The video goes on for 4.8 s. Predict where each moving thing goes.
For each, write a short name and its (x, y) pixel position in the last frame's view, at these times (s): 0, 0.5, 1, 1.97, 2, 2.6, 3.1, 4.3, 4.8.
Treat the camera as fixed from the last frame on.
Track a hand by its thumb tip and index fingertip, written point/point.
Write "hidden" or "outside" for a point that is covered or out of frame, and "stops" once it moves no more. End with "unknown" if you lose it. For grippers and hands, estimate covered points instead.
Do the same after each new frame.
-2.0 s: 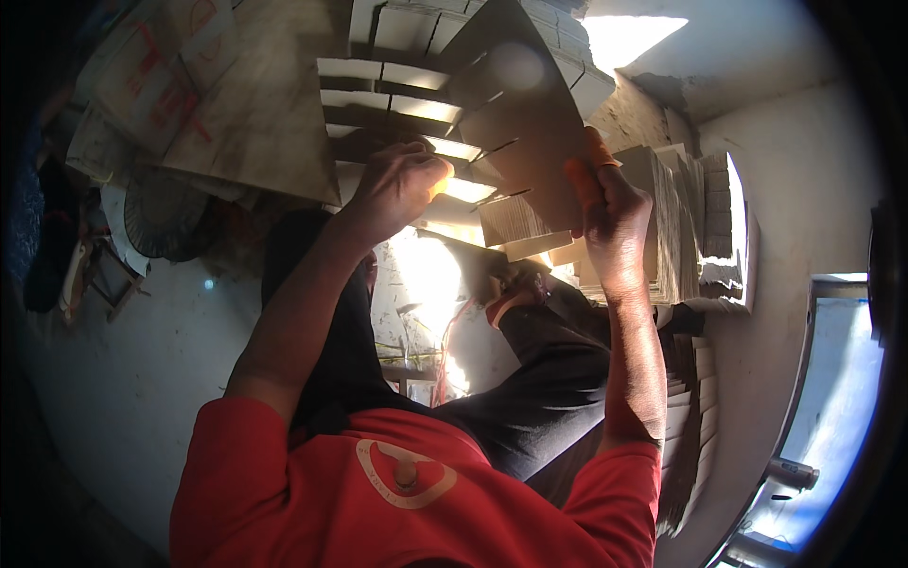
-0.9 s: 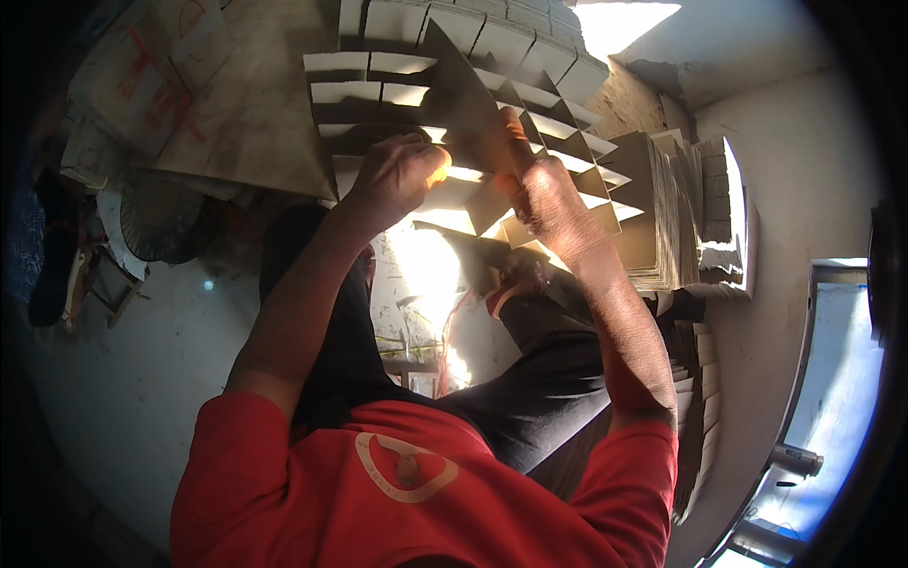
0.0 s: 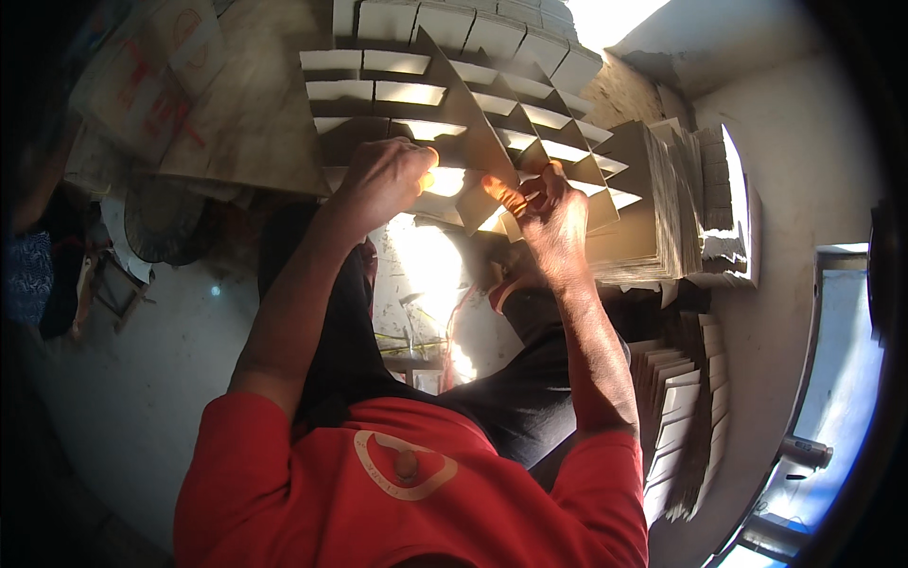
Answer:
cardboard divider grid: (447, 135) (449, 129) (445, 131) (454, 128) (450, 130) (452, 126) (450, 131) (383, 136) (390, 141)
short slotted cardboard sheet: hidden hidden hidden hidden hidden (616, 203) (616, 203) (459, 86) (413, 90)
left hand: (423, 171)/(417, 168) (419, 180)/(410, 173) (420, 203)/(426, 213) (428, 185)/(428, 186) (419, 185)/(418, 186) (383, 193)/(384, 175) (360, 200)/(362, 182) (377, 195)/(377, 177) (383, 193)/(382, 177)
right hand: (490, 186)/(521, 168) (486, 202)/(489, 193) (485, 203)/(489, 193) (477, 210)/(493, 215) (477, 209)/(492, 215) (460, 221)/(474, 230) (615, 204)/(623, 205) (538, 112)/(554, 58) (478, 114)/(480, 61)

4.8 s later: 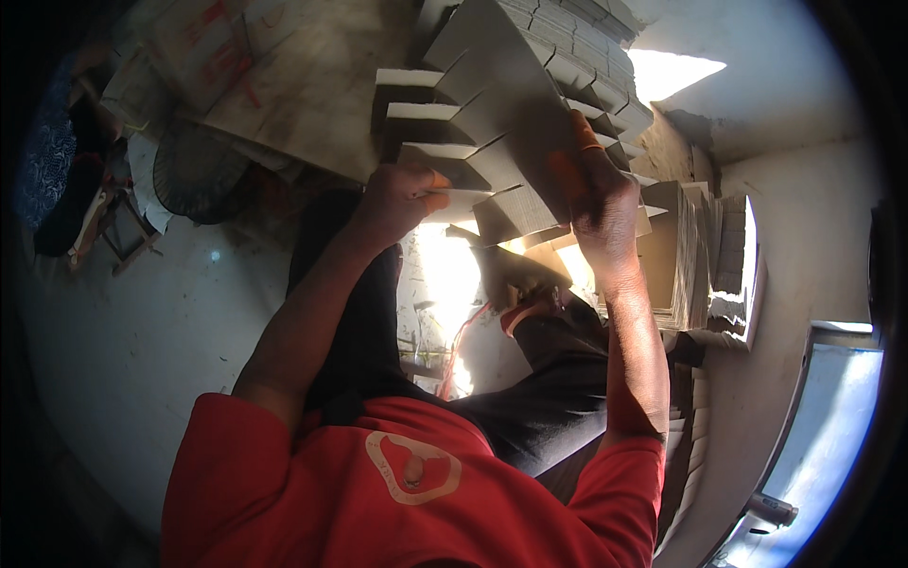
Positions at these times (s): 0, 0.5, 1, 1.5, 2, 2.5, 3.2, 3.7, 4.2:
cardboard divider grid: (461, 153) (500, 152) (505, 144) (510, 141) (535, 203) (679, 403) (637, 477) (645, 473) (652, 475)
short slotted cardboard sheet: (514, 116) (476, 121) (470, 149) hidden hidden hidden hidden hidden hidden
left hand: (443, 201)/(446, 186) (445, 202)/(447, 184) (439, 204)/(446, 175) (458, 149)/(500, 85) (420, 136)/(429, 118) (611, 539)/(686, 502) outside unknown
right hand: (563, 154)/(577, 107) (510, 178)/(529, 115) (509, 169)/(501, 158) (573, 108)/(583, 104) (501, 186)/(499, 173) (663, 437)/(695, 418) (619, 516)/(633, 509) (626, 518)/(648, 502) (685, 343)/(708, 328)

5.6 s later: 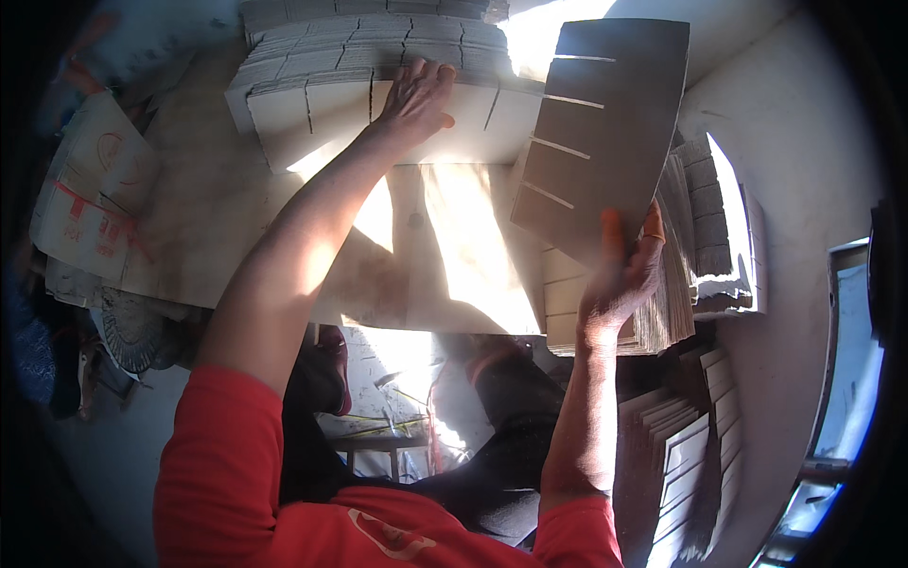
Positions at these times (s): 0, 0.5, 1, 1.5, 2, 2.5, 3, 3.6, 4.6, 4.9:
short slotted cardboard sheet: (603, 135) (604, 134) (576, 135) (579, 146) (575, 150) (542, 152) (555, 144) (558, 123) (554, 131) (548, 136)
long slotted cardboard strip: (390, 121) (389, 127) (376, 175) (387, 189) (383, 192) (388, 214) (432, 237) (427, 253) (421, 273) (422, 278)
long slotted cardboard strip: hidden hidden (384, 111) (384, 111) (384, 111) (384, 111) (384, 111) (382, 120) (370, 161) (384, 163)
left hand: (446, 116)/(449, 72) (445, 101)/(457, 93) (448, 167)/(448, 170) (449, 181)/(446, 185) (449, 192)/(443, 196) (474, 219)/(475, 222) (470, 245)/(450, 221) (436, 95)/(452, 80) (439, 143)/(447, 145) (448, 149)/(453, 151)
right hand: (613, 223)/(647, 196) (610, 217)/(650, 191) (587, 215)/(630, 185) (594, 221)/(638, 191) (593, 222)/(633, 189) (559, 220)/(571, 195) (545, 226)/(570, 201) (562, 216)/(591, 186) (569, 229)/(599, 188) (560, 226)/(589, 186)

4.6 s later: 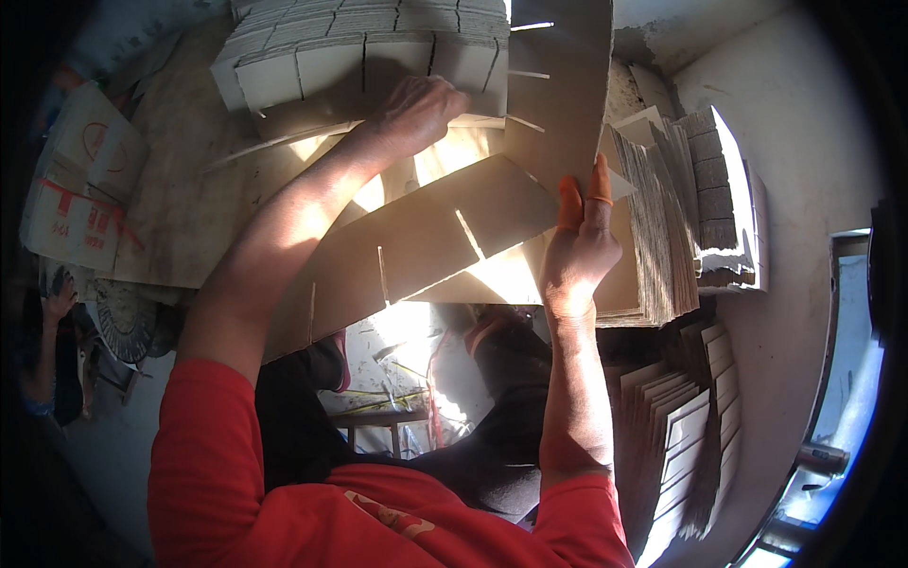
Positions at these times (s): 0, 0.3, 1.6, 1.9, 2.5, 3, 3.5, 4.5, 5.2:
short slotted cardboard sheet: (558, 92) (552, 98) (549, 90) (555, 84) (542, 100) (541, 110) (545, 94) (532, 112) (516, 169)
long slotted cardboard strip: (418, 241) (419, 246) (422, 240) (426, 243) (419, 245) (416, 239) (427, 245) (417, 250) (416, 274)
long slotted cardboard strip: (362, 128) (376, 129) (419, 187) (424, 188) (414, 198) (417, 195) (427, 203) (414, 207) (415, 233)
long slotted cardboard strip: (369, 68) (369, 68) (369, 68) (367, 78) (347, 98) (372, 139) (425, 148) (404, 167) (407, 203)
long slotted cardboard strip: hidden hidden hidden hidden (361, 69) (361, 69) (361, 69) (355, 93) (384, 117)
left hand: (434, 108)/(442, 110) (443, 113)/(449, 115) (432, 56)/(445, 33) (433, 51)/(444, 44) (455, 91)/(460, 88) (487, 114)/(480, 92) (437, 56)/(450, 35) (445, 67)/(453, 65) (445, 101)/(448, 91)
right hand: (573, 196)/(605, 154) (563, 192)/(595, 151) (551, 188)/(576, 153) (552, 183)/(582, 148) (546, 188)/(577, 154) (541, 195)/(570, 164) (544, 198)/(566, 159) (540, 199)/(569, 158) (533, 224)/(546, 180)

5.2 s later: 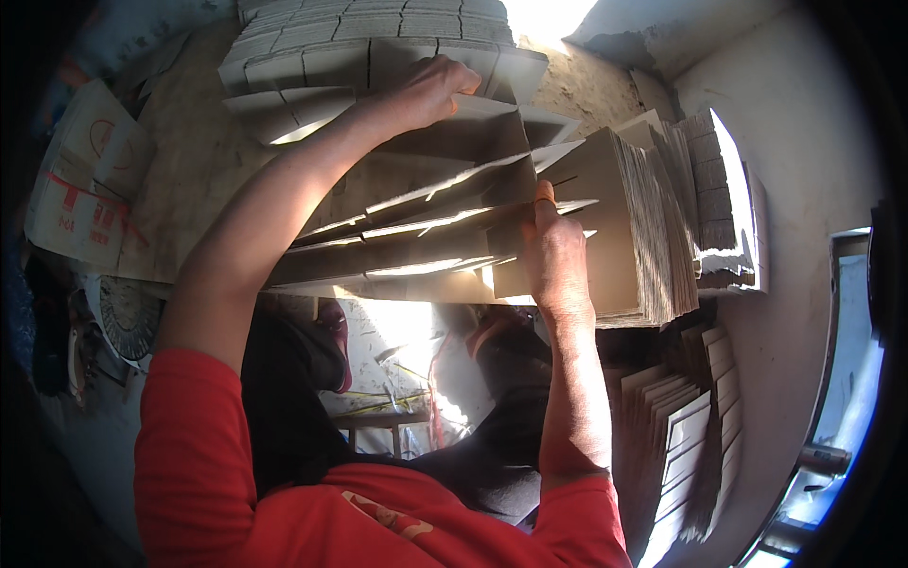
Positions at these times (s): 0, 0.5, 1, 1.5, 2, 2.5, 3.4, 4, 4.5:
short slotted cardboard sheet: (518, 170) (506, 182) (510, 193) (495, 210) (496, 218) hidden hidden hidden hidden
long slotted cardboard strip: (418, 273) (388, 279) (380, 263) (369, 274) (371, 268) (362, 267) (362, 261) (357, 264) (354, 262)
long slotted cardboard strip: (418, 231) (388, 235) (379, 215) (356, 230) (357, 220) (342, 216) (337, 212) (332, 212) (326, 202)
long slotted cardboard strip: (411, 199) (390, 190) (378, 155) (345, 163) (346, 161) (322, 161) (317, 160) (310, 161) (303, 150)
long slotted cardboard strip: (390, 116) (377, 141) (348, 129) (299, 152) (307, 146) (277, 141) (277, 137) (277, 132) (276, 115)
short slotted cardboard sheet: (593, 227) (593, 227) (593, 227) (672, 184) (653, 203) (506, 157) (477, 157) (451, 153) (415, 160)
left hand: (449, 104)/(452, 95) (363, 190)/(367, 142) (294, 144)/(314, 123) (340, 268)/(334, 247) (330, 249)/(321, 240) (342, 250)/(325, 247) (342, 249)/(322, 248) (347, 245)/(332, 249) (352, 248)/(335, 246)
right hand: (534, 224)/(547, 181) (536, 217)/(548, 182) (633, 261)/(649, 243) (697, 245)/(708, 238) (692, 244)/(688, 238) (612, 194)/(643, 137) (573, 186)/(594, 134) (556, 181)/(570, 126) (480, 209)/(477, 122)

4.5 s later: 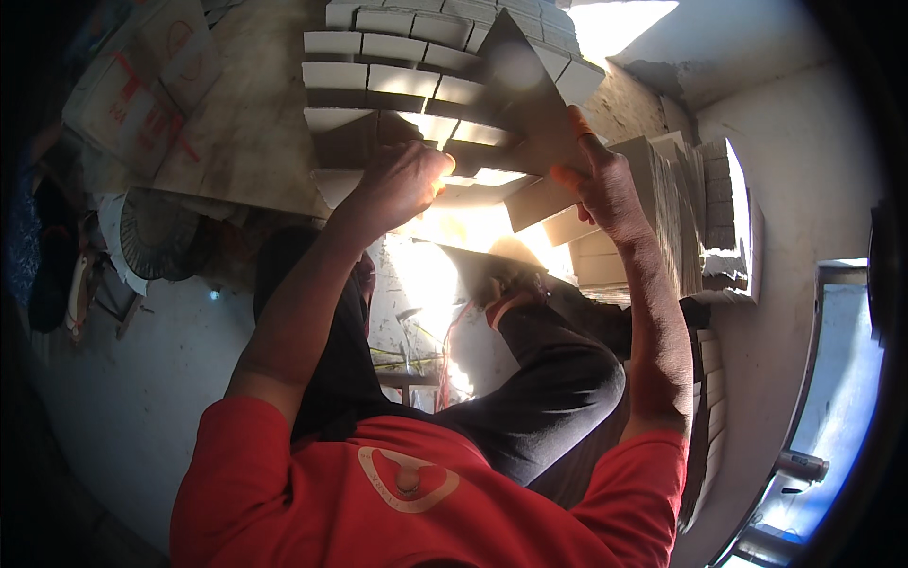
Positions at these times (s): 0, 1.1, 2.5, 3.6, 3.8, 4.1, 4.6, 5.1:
short slotted cardboard sheet: hidden (587, 155) (590, 174) hidden hidden hidden (557, 152) (578, 183)
long slotted cardboard strip: (454, 192) (458, 179) (479, 206) (438, 205) (438, 200) (440, 195) (447, 198) (463, 202)
long slotted cardboard strip: (447, 135) (455, 133) (482, 165) (418, 154) (419, 151) (420, 149) (433, 152) (459, 159)
long slotted cardboard strip: (433, 89) (451, 102) (479, 126) (401, 114) (399, 112) (397, 110) (425, 115) (456, 120)
long slotted cardboard strip: (423, 54) (444, 71) (477, 96) (385, 83) (385, 81) (382, 79) (417, 84) (454, 90)
short slotted cardboard sheet: (528, 121) (533, 138) (530, 174) hidden hidden hidden (512, 161) (527, 178)
short slotted cardboard sheet: hidden (638, 213) (638, 213) (510, 121) (500, 112) (476, 118) (456, 157) (455, 166)
left hand: (441, 186)/(426, 181) (437, 73)/(436, 68) (444, 152)/(454, 100) (412, 199)/(419, 188) (409, 194)/(420, 185) (410, 189)/(407, 192) (420, 196)/(423, 180) (385, 186)/(382, 150)
right hand: (559, 172)/(569, 107) (567, 215)/(566, 139) (646, 252)/(662, 242) (572, 168)/(591, 119) (562, 163)/(576, 106) (537, 163)/(532, 107) (557, 177)/(561, 163) (646, 245)/(669, 238)

